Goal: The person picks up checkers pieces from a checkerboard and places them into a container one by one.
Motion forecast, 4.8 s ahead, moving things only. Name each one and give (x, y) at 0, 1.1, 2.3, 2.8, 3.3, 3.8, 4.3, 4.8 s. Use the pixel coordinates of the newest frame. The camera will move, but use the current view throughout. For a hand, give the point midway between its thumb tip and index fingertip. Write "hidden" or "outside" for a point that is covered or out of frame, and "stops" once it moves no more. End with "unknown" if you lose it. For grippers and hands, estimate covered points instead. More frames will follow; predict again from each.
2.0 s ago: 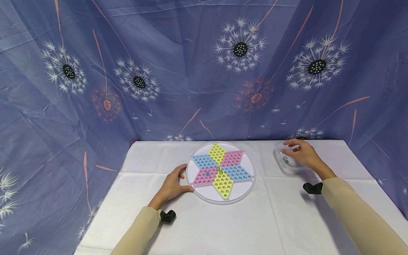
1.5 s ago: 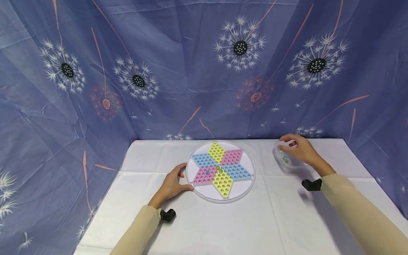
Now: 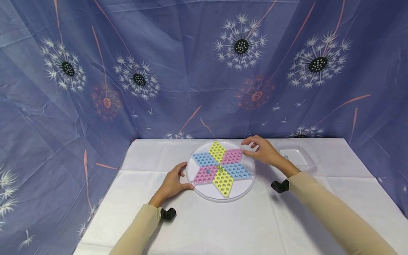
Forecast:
green glass marble: (221, 170) (221, 170) (221, 170) (221, 170) (221, 168) (222, 160) stops
right hand: (246, 149) (225, 162) (225, 172) (226, 172) (226, 168) (226, 161) stops

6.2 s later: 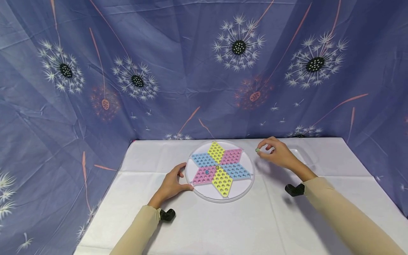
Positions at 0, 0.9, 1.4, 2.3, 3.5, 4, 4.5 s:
green glass marble: (258, 150) (280, 144) (287, 144) (285, 146) (287, 159) stops
right hand: (261, 151) (285, 145) (290, 144) (288, 147) (288, 144) (287, 142) (278, 140)

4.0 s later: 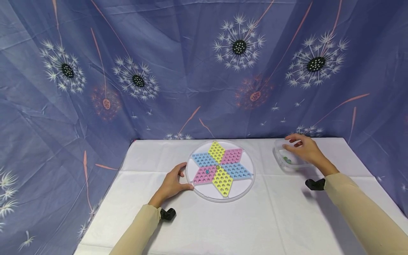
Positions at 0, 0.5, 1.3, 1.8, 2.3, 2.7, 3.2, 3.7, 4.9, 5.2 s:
right hand: (288, 142) (278, 139) (247, 140) (230, 144) (221, 147) (218, 152) (218, 159) (219, 162) (221, 168) (221, 168)

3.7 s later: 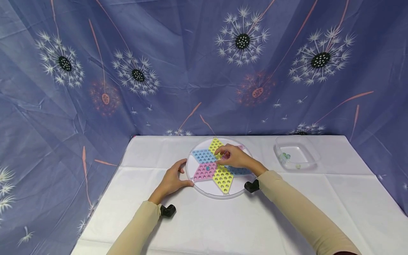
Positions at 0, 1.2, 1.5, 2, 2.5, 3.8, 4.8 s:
yellow glass marble: (218, 164) (218, 164) (218, 164) (217, 159) (216, 151) (219, 147) (250, 140)
right hand: (219, 160) (222, 166) (222, 166) (221, 161) (219, 153) (223, 149) (254, 142)

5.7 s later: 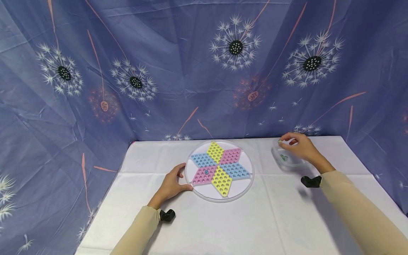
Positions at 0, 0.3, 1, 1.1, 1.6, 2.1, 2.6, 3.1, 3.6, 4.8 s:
yellow glass marble: (280, 142) (284, 142) (283, 145) (283, 145) (282, 146) (284, 155) stops
right hand: (283, 143) (287, 143) (287, 146) (286, 147) (285, 147) (285, 144) (285, 144) (277, 143) (262, 142) (219, 155)

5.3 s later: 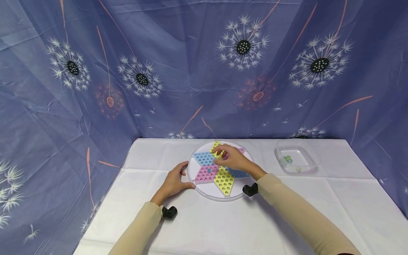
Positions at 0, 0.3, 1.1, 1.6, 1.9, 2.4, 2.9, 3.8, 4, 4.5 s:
blue glass marble: (209, 171) (209, 171) (209, 171) (209, 171) (209, 171) (209, 170) (209, 170) (208, 155) stops
right hand: (216, 159) (212, 163) (213, 172) (214, 173) (214, 173) (214, 173) (213, 172) (210, 157) stops

